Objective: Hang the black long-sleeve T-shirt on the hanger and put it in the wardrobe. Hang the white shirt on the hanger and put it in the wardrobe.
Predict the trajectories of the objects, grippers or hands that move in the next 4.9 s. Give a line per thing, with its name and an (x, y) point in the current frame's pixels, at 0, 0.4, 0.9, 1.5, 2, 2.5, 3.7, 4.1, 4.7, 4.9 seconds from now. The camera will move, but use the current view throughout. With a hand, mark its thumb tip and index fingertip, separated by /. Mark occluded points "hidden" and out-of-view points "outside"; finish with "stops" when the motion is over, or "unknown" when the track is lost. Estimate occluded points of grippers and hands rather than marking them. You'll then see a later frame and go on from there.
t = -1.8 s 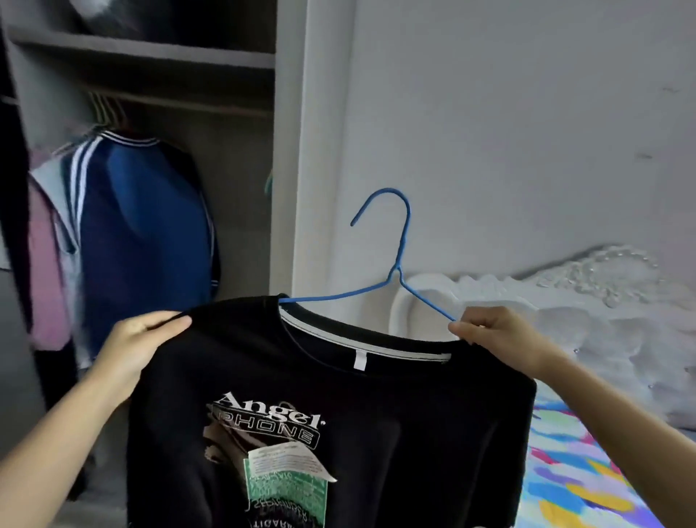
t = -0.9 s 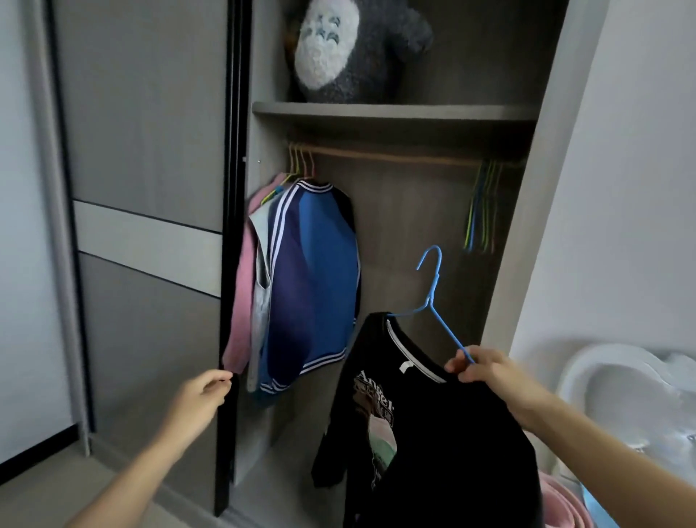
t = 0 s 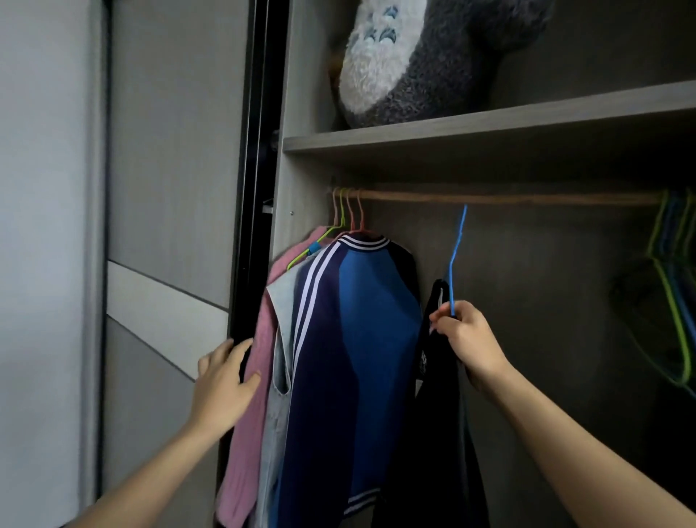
black long-sleeve T-shirt: (435, 446) (392, 342) (364, 310) (359, 328) (348, 316) (348, 316) (348, 316) hidden hidden hidden
blue wire hanger: (451, 272) (400, 227) (357, 216) (354, 227) (356, 228) (356, 228) hidden hidden hidden hidden
green wire hanger: hidden hidden hidden hidden (614, 255) (617, 255) outside hidden hidden hidden
left hand: (253, 368)/(246, 336) (268, 274)/(264, 241) (278, 260)/(275, 234) (279, 261)/(275, 240) (378, 323)/(383, 293) (438, 367)/(446, 332) outside/(598, 448) unknown
right hand: (436, 321)/(431, 315) (392, 258)/(390, 253) (366, 239)/(361, 238) (360, 248)/(376, 249) (540, 295)/(563, 278) outside unknown

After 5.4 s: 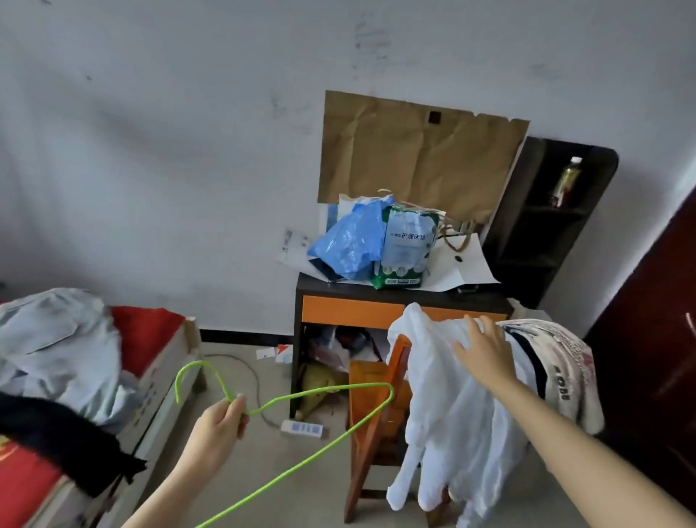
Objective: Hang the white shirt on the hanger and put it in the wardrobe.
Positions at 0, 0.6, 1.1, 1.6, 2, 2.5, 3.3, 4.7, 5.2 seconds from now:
green wire hanger: (250, 413) (216, 422) (112, 422) outside hidden hidden outside outside hidden
white shirt: (457, 408) (473, 385) (399, 331) outside outside outside outside outside hidden
left hand: (241, 396)/(239, 428) (198, 408)/(206, 441) (101, 406)/(114, 436) outside unknown
right hand: (452, 337)/(466, 311) (450, 329)/(453, 335) (424, 177)/(417, 172) outside unknown

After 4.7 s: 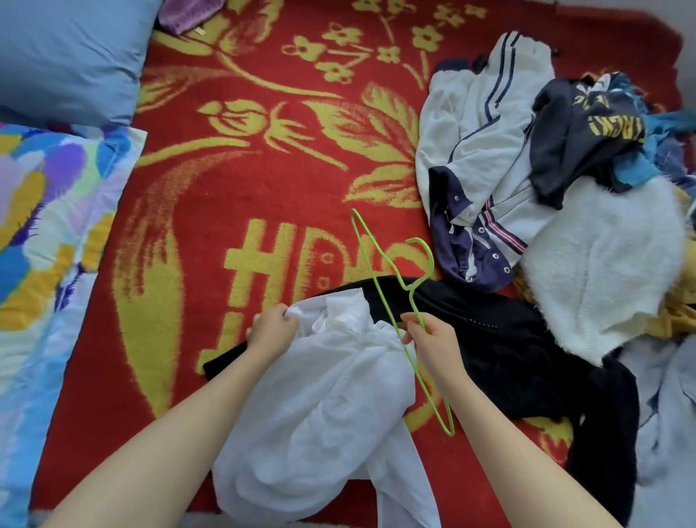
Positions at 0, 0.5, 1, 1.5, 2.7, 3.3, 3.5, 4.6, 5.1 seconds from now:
green wire hanger: (411, 294) (376, 81) (230, 153) (298, 225) (413, 319) (280, 272) (202, 277) hidden hidden
white shirt: (321, 408) (210, 500) hidden (150, 429) (278, 357) (217, 379) (192, 449) hidden hidden
left hand: (286, 316)/(285, 325) outside unknown
right hand: (409, 325)/(397, 323) (321, 180)/(349, 193) (180, 297)/(234, 258) (287, 263)/(312, 297) (406, 352)/(393, 353) (271, 327)/(269, 283) (203, 356)/(184, 308) unknown

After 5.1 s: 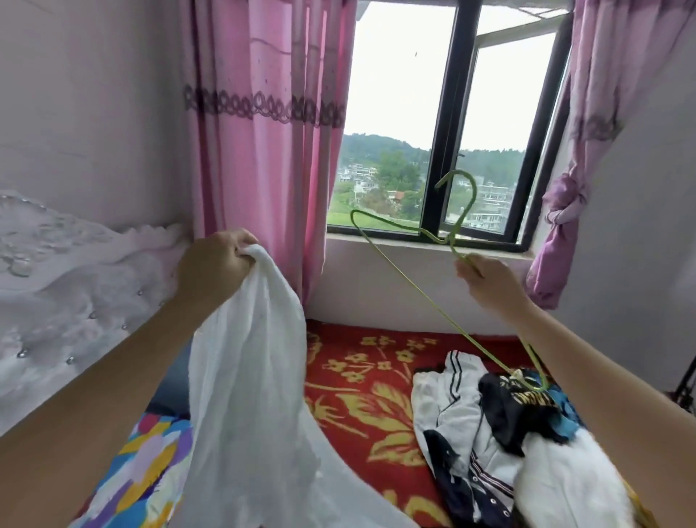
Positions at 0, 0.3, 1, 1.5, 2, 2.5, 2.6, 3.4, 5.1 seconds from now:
green wire hanger: (449, 243) (422, 275) (413, 368) (444, 325) (459, 320) (395, 350) (399, 367) (435, 311) (427, 289)
white shirt: (256, 408) (232, 452) (264, 458) (331, 390) (308, 379) (266, 447) (261, 439) (337, 386) (334, 429)
left hand: (244, 245)/(254, 239) (238, 284)/(245, 287) (279, 273)/(287, 263) (272, 238)/(282, 225) (242, 217)/(259, 201) (303, 240)/(315, 229) (282, 229)/(293, 215) (272, 244)/(278, 233) (385, 337)/(360, 320)
right hand: (456, 262)/(458, 277) (423, 296)/(412, 288) (393, 365)/(395, 375) (434, 317)/(430, 324) (448, 312)/(442, 318) (378, 347)/(376, 359) (378, 366)/(380, 378) (417, 299)/(419, 314) (410, 288)/(410, 304)

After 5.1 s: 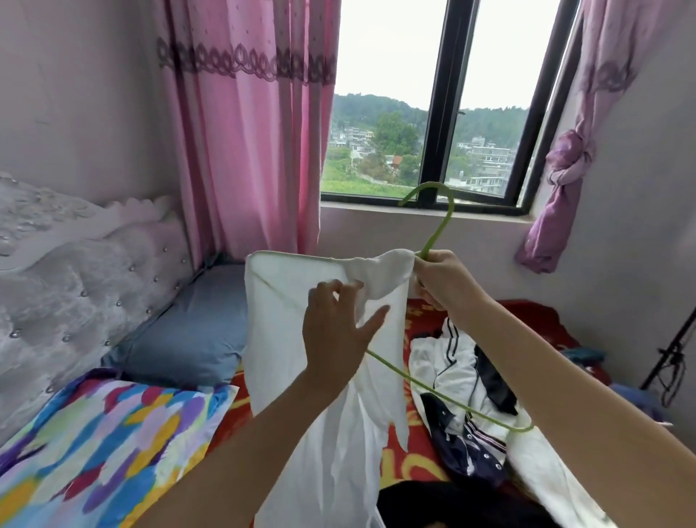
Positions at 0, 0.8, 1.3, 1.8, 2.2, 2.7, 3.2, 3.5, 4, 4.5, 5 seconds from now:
green wire hanger: (422, 257) (401, 338) (342, 304) (349, 223) (366, 204) (447, 263) (428, 347) (360, 343) (401, 283) (424, 285) (411, 151)
white shirt: (326, 403) (270, 407) (286, 411) (339, 400) (358, 385) (323, 430) (251, 467) (296, 444) (308, 414) (291, 419) (289, 365)
left hand: (378, 308)/(351, 291) (295, 231)/(296, 238) (231, 242)/(231, 250) (291, 343)/(279, 335) (343, 371)/(327, 364) (241, 282)/(256, 306) (224, 263)/(240, 282) (277, 253)/(291, 277) (272, 227)/(261, 197) (331, 248)/(327, 245) (306, 159)/(295, 161)
right hand: (403, 256)/(403, 274) (383, 330)/(357, 312) (317, 299)/(329, 307) (338, 222)/(341, 225) (359, 200)/(347, 202) (440, 262)/(433, 268) (412, 352)/(416, 364) (341, 347)/(346, 364) (373, 276)/(369, 294) (403, 278)/(393, 290) (363, 399)/(370, 367)

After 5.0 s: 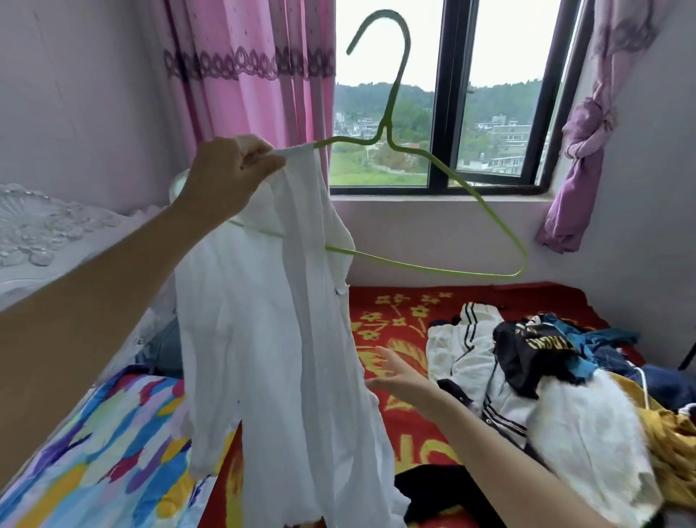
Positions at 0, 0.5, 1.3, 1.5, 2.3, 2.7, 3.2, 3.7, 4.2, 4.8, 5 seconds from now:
green wire hanger: (386, 136) (274, 137) (362, 203) (354, 196) (249, 221) outside hidden hidden hidden hidden hidden
white shirt: (283, 348) (267, 358) (342, 374) (345, 369) (284, 388) outside hidden hidden hidden hidden hidden
left hand: (284, 153)/(276, 156) (181, 178)/(184, 177) (288, 240)/(274, 236) (266, 232)/(261, 232) (132, 295)/(129, 291) outside unknown
right hand: (365, 382)/(374, 352) (397, 310)/(405, 312) (426, 216)/(418, 203) (374, 313)/(350, 286) (326, 239)/(349, 251) (157, 359)/(180, 363) unknown

